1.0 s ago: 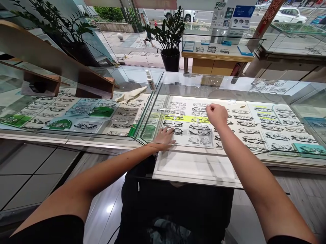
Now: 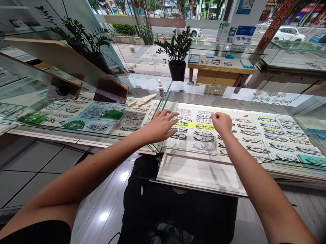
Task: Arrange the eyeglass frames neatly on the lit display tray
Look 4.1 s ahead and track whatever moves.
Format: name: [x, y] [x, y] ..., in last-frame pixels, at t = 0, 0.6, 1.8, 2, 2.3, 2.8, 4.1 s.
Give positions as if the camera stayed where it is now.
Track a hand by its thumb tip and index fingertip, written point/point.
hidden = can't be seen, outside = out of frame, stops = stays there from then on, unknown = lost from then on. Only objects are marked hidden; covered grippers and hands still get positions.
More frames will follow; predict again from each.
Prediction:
white display case door panel: [201, 174] [201, 174] [201, 174] [201, 174] [201, 174] [200, 175] [197, 163]
left hand: [177, 130]/[177, 123] [178, 133]/[177, 127] [180, 157]/[180, 149] [180, 156]/[179, 148] [180, 156]/[180, 148] [163, 197]/[173, 175] [169, 150]/[168, 133]
right hand: [214, 116]/[217, 122] [214, 116]/[216, 122] [214, 116]/[217, 122] [214, 116]/[216, 121] [214, 116]/[217, 122] [213, 116]/[217, 122] [229, 163]/[237, 144]

